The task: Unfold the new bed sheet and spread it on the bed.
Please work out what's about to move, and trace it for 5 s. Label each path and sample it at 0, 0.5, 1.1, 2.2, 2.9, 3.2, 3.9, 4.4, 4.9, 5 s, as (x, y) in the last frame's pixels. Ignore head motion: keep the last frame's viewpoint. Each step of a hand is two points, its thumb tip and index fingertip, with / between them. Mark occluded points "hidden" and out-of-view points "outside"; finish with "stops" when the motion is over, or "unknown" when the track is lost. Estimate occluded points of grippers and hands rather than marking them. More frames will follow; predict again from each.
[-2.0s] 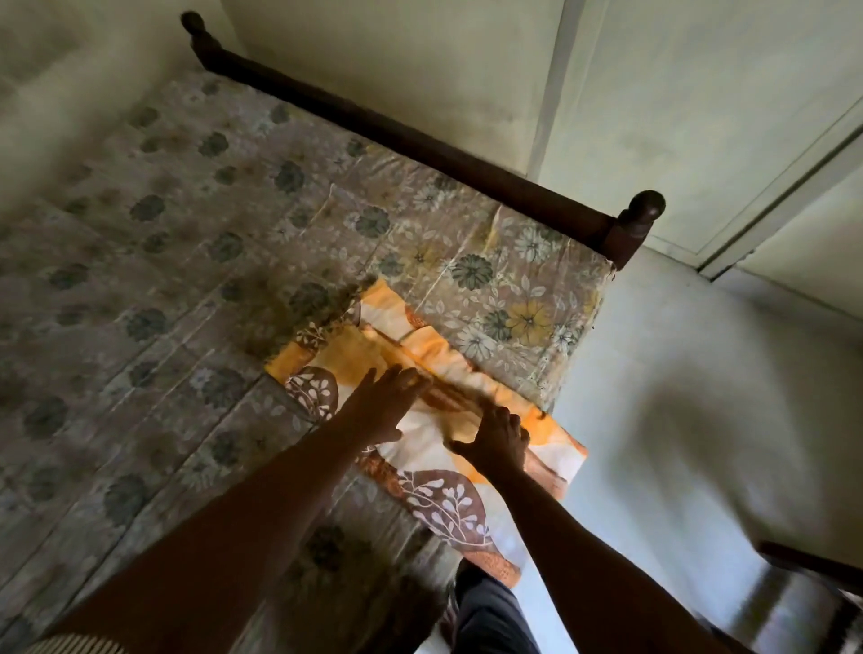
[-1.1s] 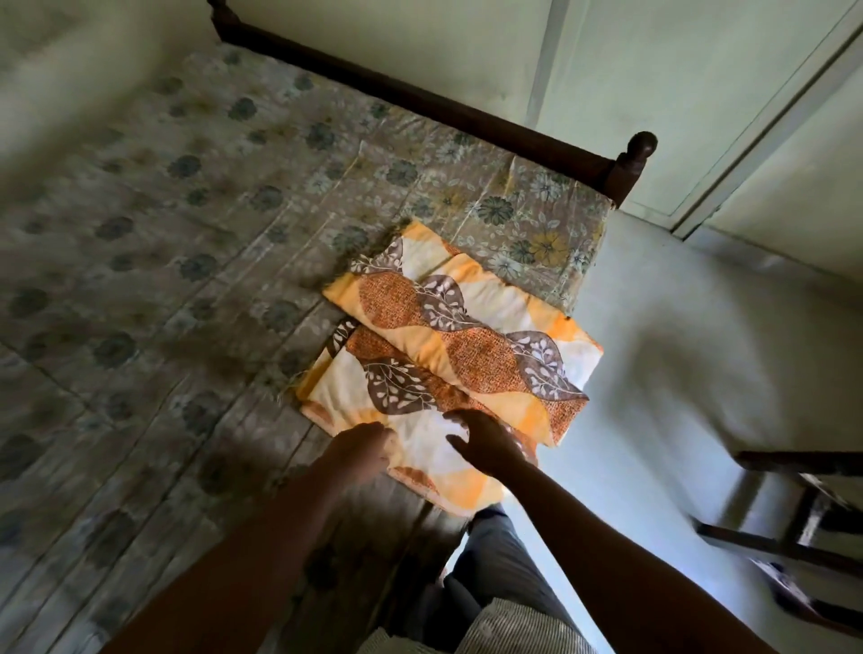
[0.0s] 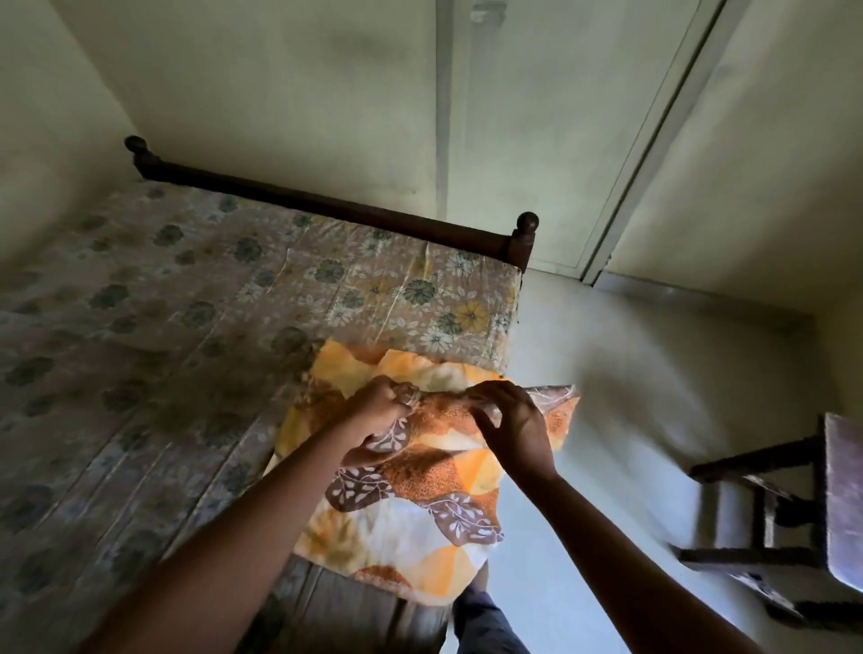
orange and brown patterned bed sheet: (418, 469) (412, 517) (502, 535) outside (708, 138) (595, 126) (504, 120) (465, 216) (451, 273) (451, 270)
left hand: (409, 410)/(402, 412) (417, 414)/(429, 415) (515, 386)/(534, 365) outside (655, 47)/(669, 50) (553, 48)/(561, 50) (429, 85)/(437, 87) (385, 240)/(389, 245) (398, 313)/(404, 303) (409, 291)/(409, 278)
right hand: (472, 410)/(468, 392) (426, 467)/(457, 439) (596, 419)/(585, 410) outside (775, 45)/(769, 43) (646, 50)/(639, 48) (523, 77)/(514, 74) (479, 243)/(474, 237) (473, 309)/(460, 297) (480, 279)/(469, 270)

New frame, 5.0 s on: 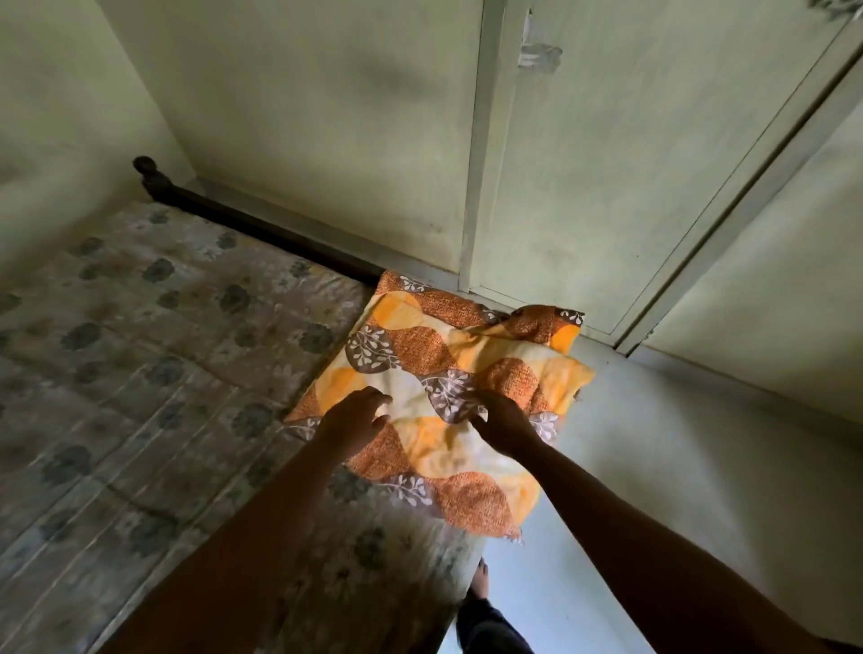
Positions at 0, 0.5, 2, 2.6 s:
orange and brown patterned bed sheet: (438, 391) (449, 379) (373, 526) (377, 510)
left hand: (384, 409)/(389, 388) (448, 356)/(451, 327) (303, 576)/(315, 539) (319, 554)/(343, 543)
right hand: (471, 412)/(461, 393) (507, 352)/(517, 343) (404, 564)/(409, 533) (362, 579)/(384, 600)

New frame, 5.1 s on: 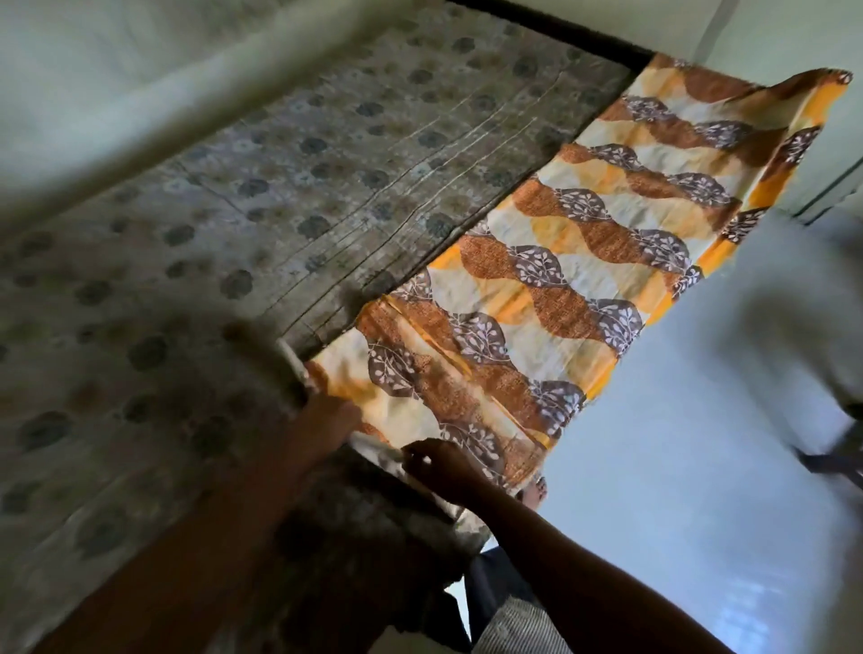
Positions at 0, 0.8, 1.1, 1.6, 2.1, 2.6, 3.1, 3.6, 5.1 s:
orange and brown patterned bed sheet: (546, 276) (537, 286) (530, 299) (405, 450) outside outside outside outside outside
left hand: (358, 433)/(356, 431) (420, 405)/(443, 382) (410, 413)/(418, 405) (176, 582)/(170, 589) outside outside outside outside outside
right hand: (404, 465)/(401, 452) (452, 420)/(463, 419) (419, 448)/(425, 446) (279, 613)/(296, 602) outside outside outside outside outside

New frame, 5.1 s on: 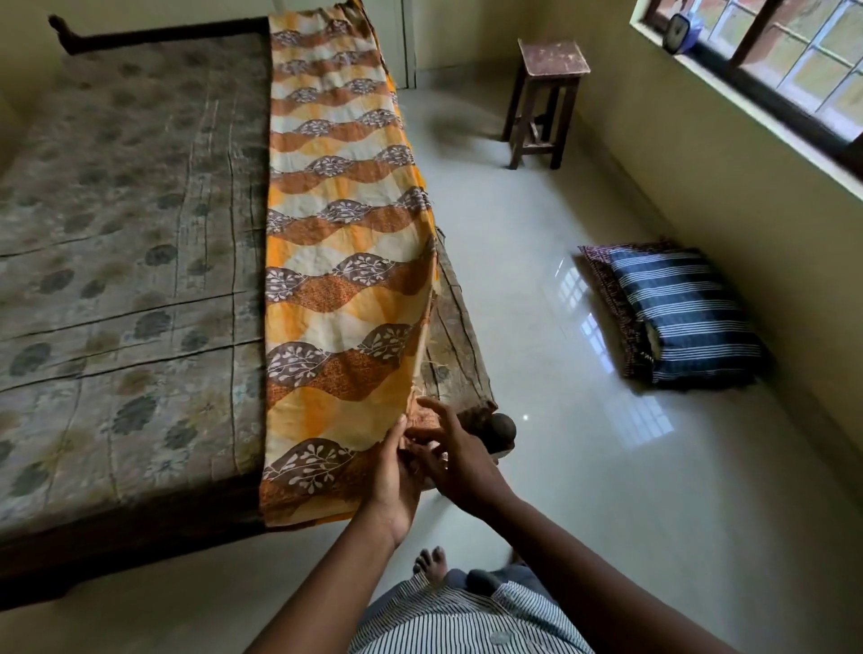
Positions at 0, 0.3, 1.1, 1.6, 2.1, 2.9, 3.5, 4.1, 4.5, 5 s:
orange and brown patterned bed sheet: (348, 249) (346, 254) (348, 258) (357, 246) (355, 239) (364, 219) (359, 235) (315, 274) (301, 285) (302, 280)
left hand: (409, 419)/(434, 420) (415, 437)/(434, 436) (424, 426)/(434, 416) (458, 415)/(472, 412) (498, 415)/(505, 416) (411, 348)/(422, 348) (192, 354)/(207, 341) (4, 405)/(43, 390) (17, 455)/(53, 436) (130, 515)/(163, 496)
right hand: (415, 452)/(414, 406) (428, 440)/(430, 424) (477, 417)/(469, 412) (588, 419)/(581, 413) (530, 410)/(527, 402) (418, 381)/(414, 388) (178, 454)/(197, 451) outside outside (169, 575)/(193, 556)

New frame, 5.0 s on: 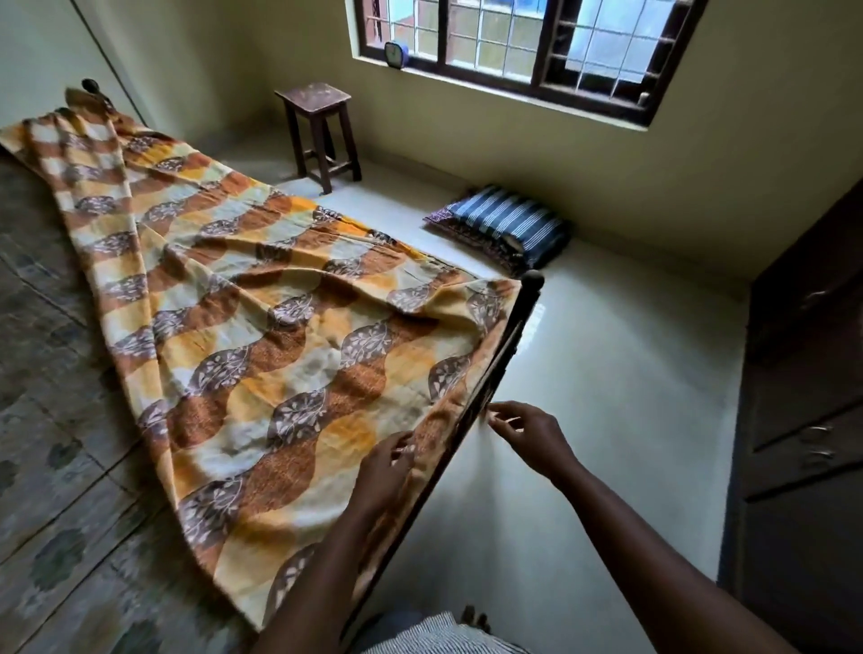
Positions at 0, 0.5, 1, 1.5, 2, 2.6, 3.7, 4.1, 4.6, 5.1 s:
orange and brown patterned bed sheet: (276, 330) (276, 330) (260, 312) (271, 327) (287, 323) (286, 318) (328, 273) (322, 275) (291, 285) (304, 304)
left hand: (412, 446)/(411, 431) (462, 313)/(458, 312) (454, 276)/(442, 281) (444, 266)/(453, 275) (481, 242)/(490, 239) (489, 217)/(488, 222) (535, 198)/(539, 200) (546, 209)/(547, 221) (477, 221)/(481, 196) (387, 312)/(393, 307)
right hand: (491, 422)/(487, 409) (512, 299)/(516, 310) (472, 292)/(460, 274) (474, 253)/(462, 252) (499, 237)/(489, 232) (509, 222)/(506, 238) (559, 222)/(560, 223) (535, 202)/(537, 216) (491, 220)/(484, 228) (433, 291)/(439, 299)

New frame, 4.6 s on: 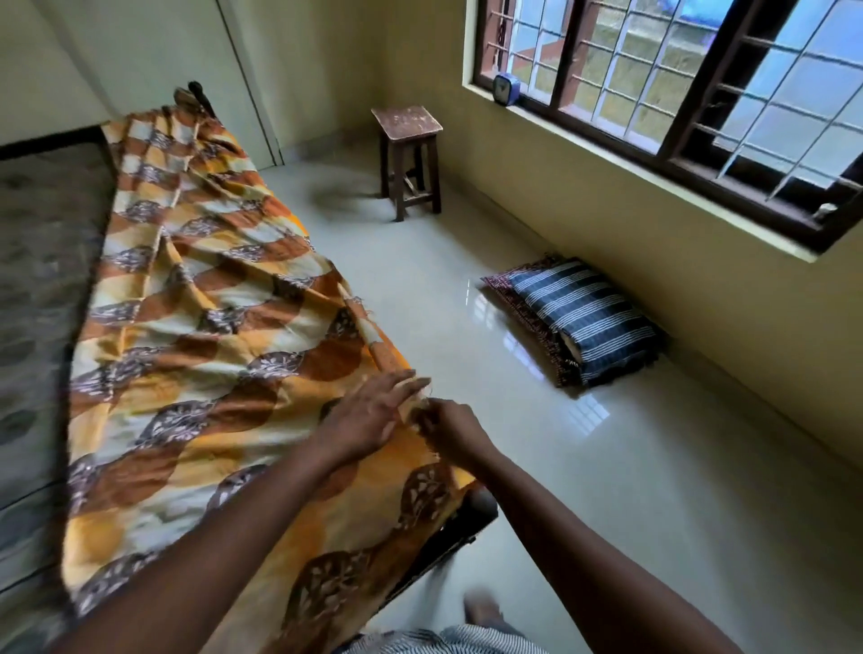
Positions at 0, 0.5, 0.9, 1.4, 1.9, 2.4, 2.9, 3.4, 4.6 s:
orange and brown patterned bed sheet: (236, 364) (168, 413) (60, 496) outside outside outside outside outside outside
left hand: (397, 415)/(422, 375) (224, 508)/(246, 494) outside/(5, 634) outside outside outside outside outside outside
right hand: (421, 418)/(415, 421) (224, 556)/(243, 560) outside outside outside outside outside outside outside

